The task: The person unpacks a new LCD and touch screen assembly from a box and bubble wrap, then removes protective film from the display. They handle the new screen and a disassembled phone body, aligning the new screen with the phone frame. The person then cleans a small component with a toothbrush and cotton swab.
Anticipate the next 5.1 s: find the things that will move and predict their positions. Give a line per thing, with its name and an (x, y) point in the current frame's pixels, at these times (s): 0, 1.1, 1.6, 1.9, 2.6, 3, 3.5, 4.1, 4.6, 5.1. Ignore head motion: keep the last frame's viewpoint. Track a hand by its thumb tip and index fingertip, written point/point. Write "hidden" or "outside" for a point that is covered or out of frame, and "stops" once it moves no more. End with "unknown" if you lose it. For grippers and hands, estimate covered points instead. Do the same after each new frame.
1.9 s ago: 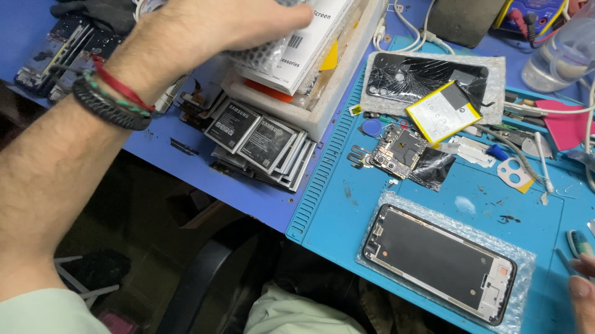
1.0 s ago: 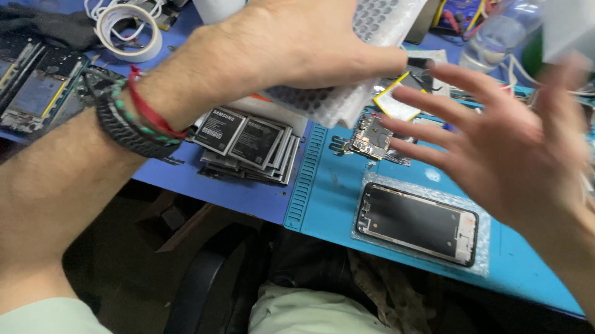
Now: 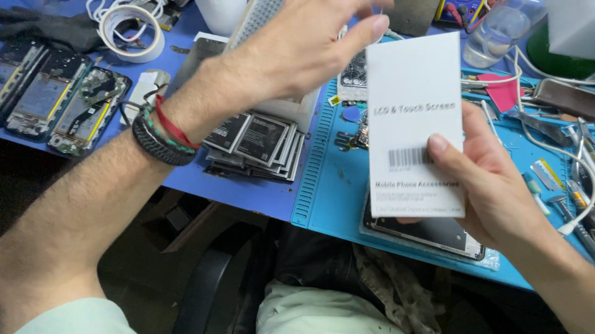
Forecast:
white LCD & Touch Screen box: (416, 125) (431, 129) (449, 146) (464, 166) (509, 200) (505, 181) (505, 211) (579, 205) (502, 218) (506, 202)
small scrap of bubble wrap: hidden hidden hidden hidden (503, 176) (478, 151) (441, 114) (469, 174) hidden hidden
right hand: (437, 141)/(427, 105) (449, 143)/(460, 95) (477, 166)/(491, 111) (494, 185)/(506, 129) (515, 201)/(572, 178) (542, 185)/(548, 164) (536, 217)/(576, 193) outside (552, 226)/(579, 200) (560, 202)/(573, 187)

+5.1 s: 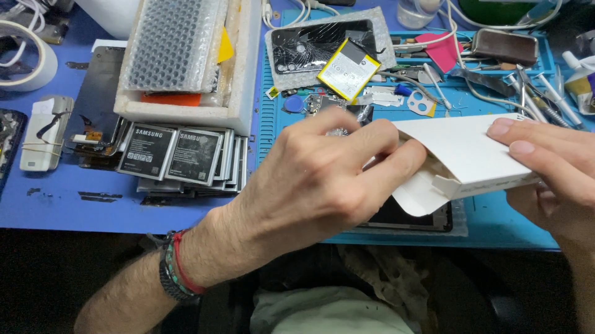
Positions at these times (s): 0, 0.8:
white LCD & Touch Screen box: (465, 160) (443, 167)
left hand: (394, 139)/(406, 154) (377, 172)/(366, 175)

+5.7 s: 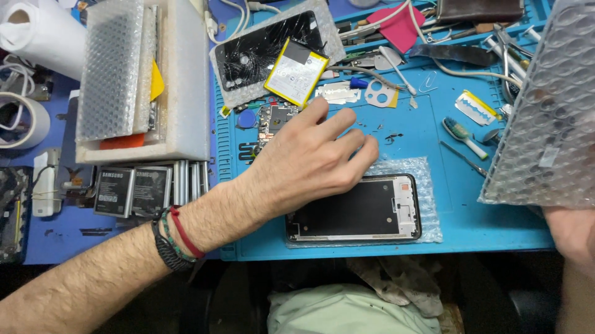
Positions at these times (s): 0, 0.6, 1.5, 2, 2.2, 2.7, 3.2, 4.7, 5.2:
clear bubble wrap sleeve: hidden (546, 109) (364, 131) (361, 139) (369, 145) (360, 159) (370, 127) (283, 18) (194, 54)
new LCD screen with flex cable: hidden (555, 115) (339, 156) (333, 161) (340, 167) (332, 174) (259, 145) (234, 228) (240, 221)
left hand: (357, 131)/(352, 147) (94, 60)/(86, 57) (274, 146)/(261, 124) (240, 153)/(239, 153) (261, 174)/(241, 143) (248, 166)/(239, 169) (182, 101)/(174, 130) (169, 195)/(177, 190) (179, 196)/(185, 178)

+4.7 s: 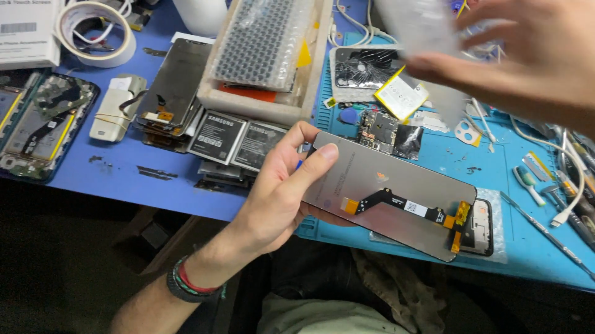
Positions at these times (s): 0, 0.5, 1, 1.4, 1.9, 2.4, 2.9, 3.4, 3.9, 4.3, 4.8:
clear bubble wrap sleeve: (428, 46) (359, 44) (275, 41) (275, 41) (275, 41) (275, 41) (275, 41) (275, 41) (275, 41) hidden hidden
new LCD screen with flex cable: (389, 195) (382, 193) (407, 164) (483, 176) (492, 241) (508, 245) (500, 240) (500, 252) (473, 252) (467, 264) (456, 257)
left hand: (333, 149)/(325, 149) (328, 155)/(326, 142) (358, 154)/(346, 132) (467, 204)/(433, 173) (438, 175)/(478, 163) (450, 187)/(481, 168) (442, 186)/(475, 151) (435, 190)/(471, 155) (442, 197)/(472, 184) (434, 218)/(456, 206) (438, 280)/(456, 219)

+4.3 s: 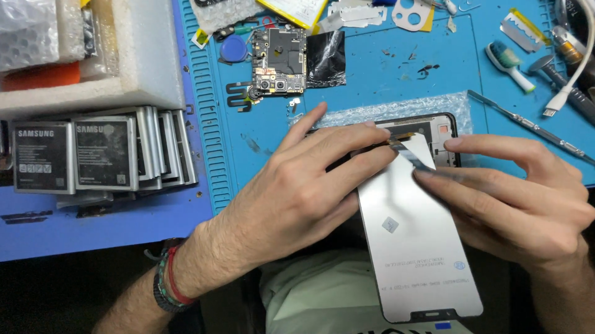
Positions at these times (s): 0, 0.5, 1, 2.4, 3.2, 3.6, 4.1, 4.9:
new LCD screen with flex cable: (416, 230) (403, 220) (397, 220) (385, 211) stops
left hand: (364, 180)/(388, 155) (377, 266)/(390, 176) (404, 150)/(409, 155) (386, 118)/(385, 124) (383, 122)/(380, 128) (388, 121)/(380, 127) (385, 122)/(380, 134) (383, 122)/(375, 138)
right hand: (430, 202)/(422, 176) (431, 190)/(422, 179) (429, 202)/(417, 180) (390, 169)/(391, 144) (406, 152)/(409, 129) (405, 146)/(411, 124) (404, 145)/(415, 127) (400, 133)/(407, 138)

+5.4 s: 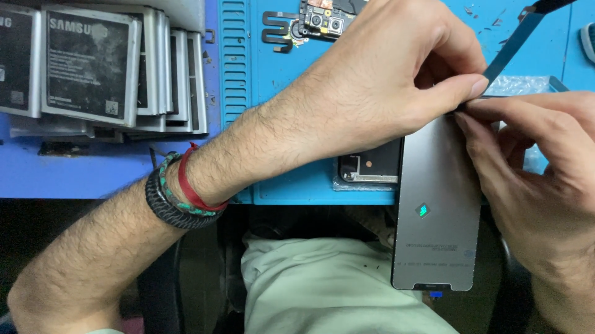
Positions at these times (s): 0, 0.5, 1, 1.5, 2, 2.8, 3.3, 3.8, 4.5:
right hand: (461, 115)/(477, 101) (461, 109)/(480, 106) (462, 116)/(483, 112) (462, 116)/(475, 101) (466, 108)/(483, 103) (462, 113)/(475, 99) (464, 107)/(461, 114) (462, 111)/(470, 105) (457, 115)/(476, 98)

